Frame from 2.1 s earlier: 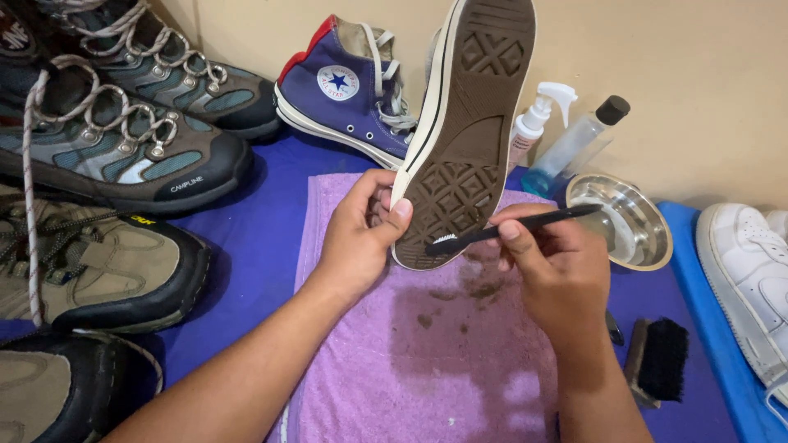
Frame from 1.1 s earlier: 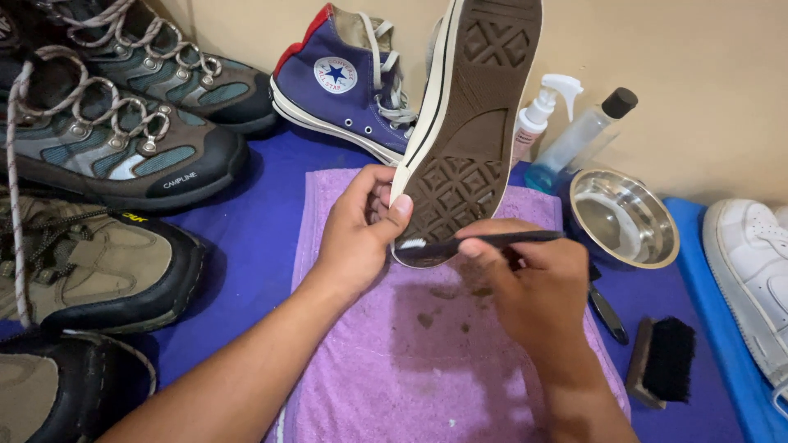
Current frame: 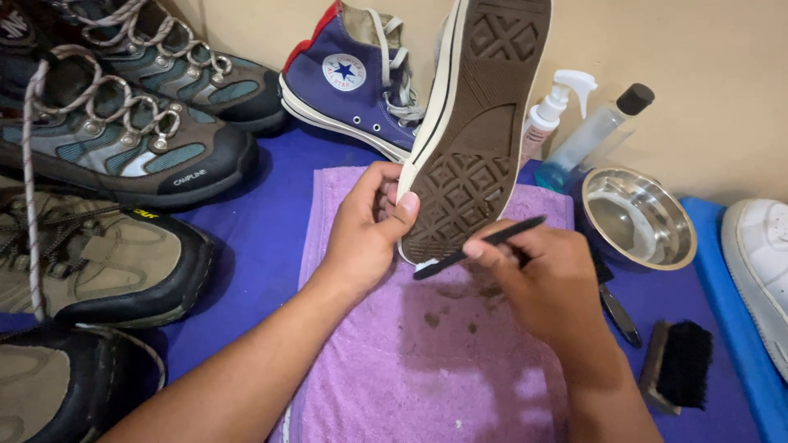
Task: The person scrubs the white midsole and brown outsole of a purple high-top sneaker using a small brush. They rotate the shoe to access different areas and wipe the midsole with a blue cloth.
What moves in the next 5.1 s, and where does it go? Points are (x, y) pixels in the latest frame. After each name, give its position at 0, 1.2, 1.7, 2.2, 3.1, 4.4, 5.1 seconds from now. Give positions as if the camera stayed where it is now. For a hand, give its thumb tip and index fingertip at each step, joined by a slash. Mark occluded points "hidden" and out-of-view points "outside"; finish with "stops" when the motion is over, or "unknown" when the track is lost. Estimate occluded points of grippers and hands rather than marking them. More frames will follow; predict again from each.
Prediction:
black toothbrush: (480, 246) (512, 230) (513, 229) (515, 229) (515, 231) (482, 247) (532, 221)
right hand: (472, 244)/(470, 243) (509, 224)/(504, 231) (508, 222)/(503, 228) (514, 222)/(503, 230) (511, 225)/(504, 236) (464, 239)/(471, 256) (525, 211)/(512, 229)

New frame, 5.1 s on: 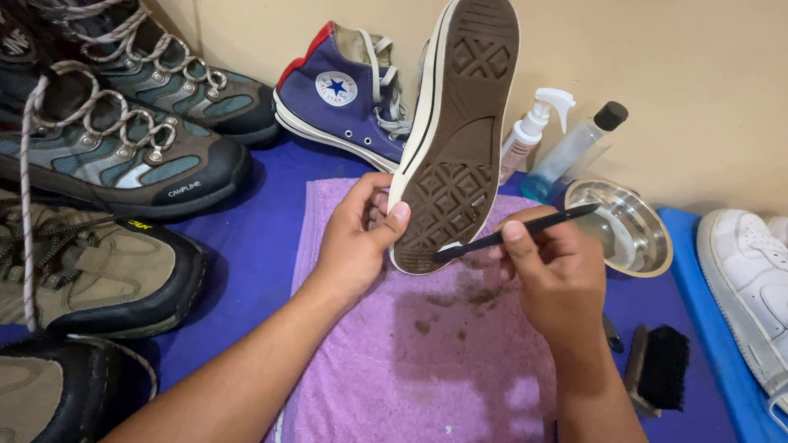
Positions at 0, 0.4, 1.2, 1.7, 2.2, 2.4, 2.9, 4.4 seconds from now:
black toothbrush: (517, 230) (539, 234) (555, 227) (532, 226) (538, 224) (534, 230) (518, 234) (580, 209)
right hand: (510, 220)/(498, 237) (538, 215)/(525, 241) (559, 208)/(544, 229) (534, 210)/(520, 226) (539, 208)/(524, 225) (532, 213)/(519, 232) (517, 219)/(506, 234) (592, 196)/(564, 200)

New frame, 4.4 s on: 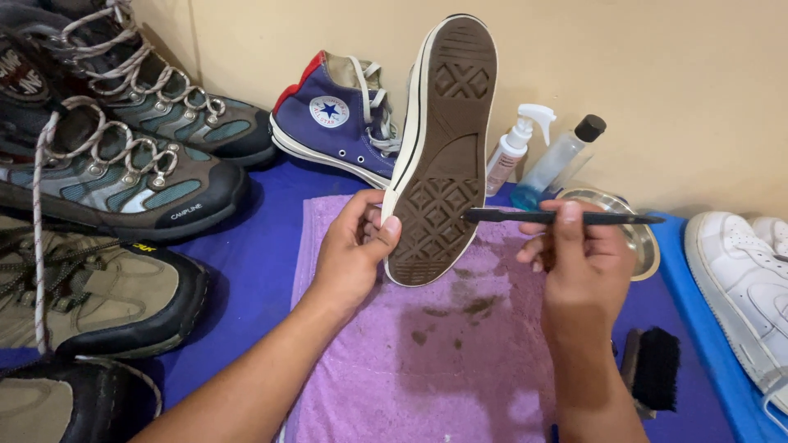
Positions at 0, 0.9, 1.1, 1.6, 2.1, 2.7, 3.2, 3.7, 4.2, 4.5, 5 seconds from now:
black toothbrush: (563, 218) (553, 223) (548, 222) (551, 219) (561, 216) (535, 223) (553, 220) (558, 216) (560, 220) (563, 221) (552, 218)
right hand: (573, 205)/(548, 210) (564, 208)/(538, 213) (559, 206)/(535, 213) (564, 205)/(537, 212) (578, 203)/(547, 207) (549, 208)/(523, 217) (565, 204)/(536, 211) (571, 204)/(542, 206) (564, 206)/(538, 213) (566, 206)/(542, 218) (565, 204)/(533, 208)

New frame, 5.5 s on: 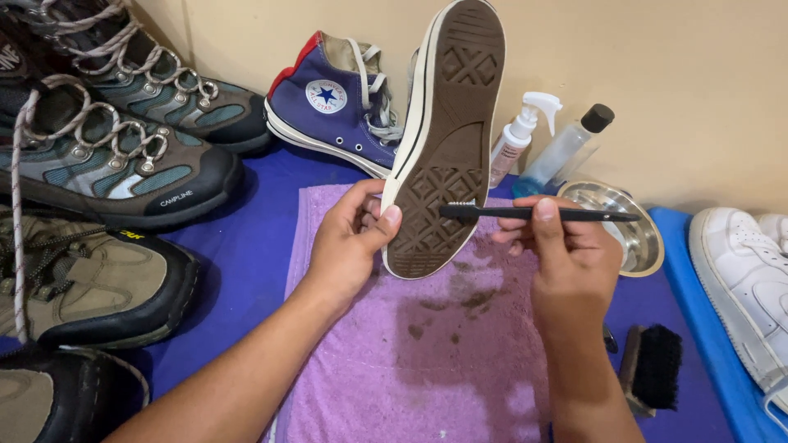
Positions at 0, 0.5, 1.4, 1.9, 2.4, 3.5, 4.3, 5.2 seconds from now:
black toothbrush: (539, 214) (538, 213) (540, 214) (537, 214) (539, 215) (523, 218) stops
right hand: (546, 201)/(520, 205) (548, 201)/(519, 205) (549, 199)/(521, 206) (549, 201)/(519, 204) (547, 201)/(521, 203) (526, 206)/(502, 215) (530, 203)/(505, 204) (523, 206)/(498, 212)

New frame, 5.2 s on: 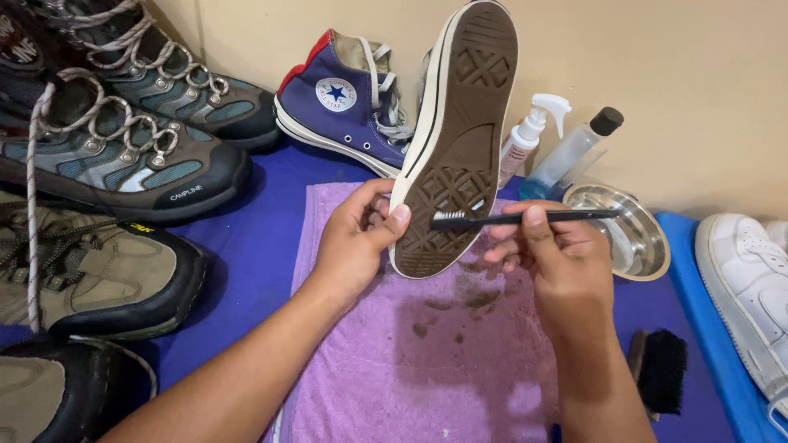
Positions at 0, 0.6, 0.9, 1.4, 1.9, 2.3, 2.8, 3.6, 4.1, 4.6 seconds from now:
black toothbrush: (526, 218) (548, 214) (553, 209) (524, 211) (528, 215) (532, 218) (505, 240) (561, 213) (551, 212) (551, 215)
right hand: (531, 207)/(505, 213) (556, 213)/(539, 212) (563, 206)/(550, 198) (526, 207)/(512, 201) (536, 213)/(510, 194) (531, 221)/(526, 202) (503, 241)/(483, 226) (577, 205)/(547, 202) (566, 208)/(545, 208) (575, 207)/(554, 211)

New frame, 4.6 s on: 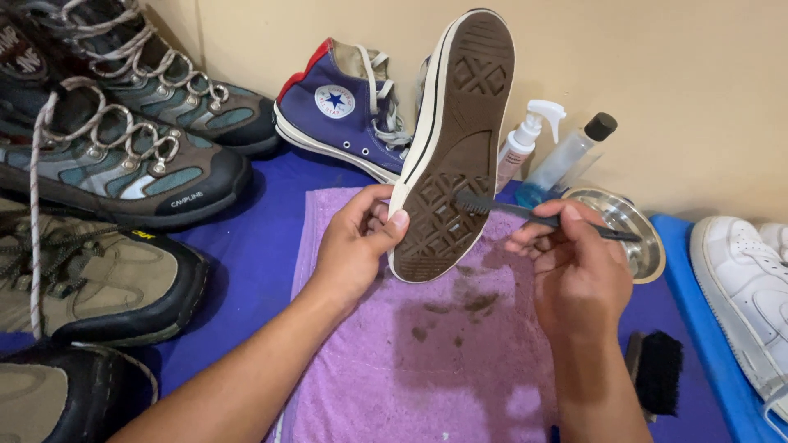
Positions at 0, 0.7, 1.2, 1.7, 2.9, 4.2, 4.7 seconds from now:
high-top sneaker with brown outsole: (454, 145) (455, 146) (455, 146) (455, 146) (456, 145) (478, 153) (474, 151)
black toothbrush: (547, 219) (535, 197) (554, 204) (561, 188) (561, 211) (553, 176) (547, 178)
left hand: (406, 217)/(406, 196) (408, 216)/(408, 195) (406, 215)/(405, 195) (407, 216)/(405, 194) (405, 215)/(406, 195) (413, 225)/(418, 208) (413, 223)/(418, 205)
right hand: (570, 211)/(550, 215) (559, 202)/(533, 183) (593, 197)/(553, 190) (582, 200)/(558, 175) (596, 205)/(590, 208) (598, 206)/(564, 174) (587, 204)/(559, 175)

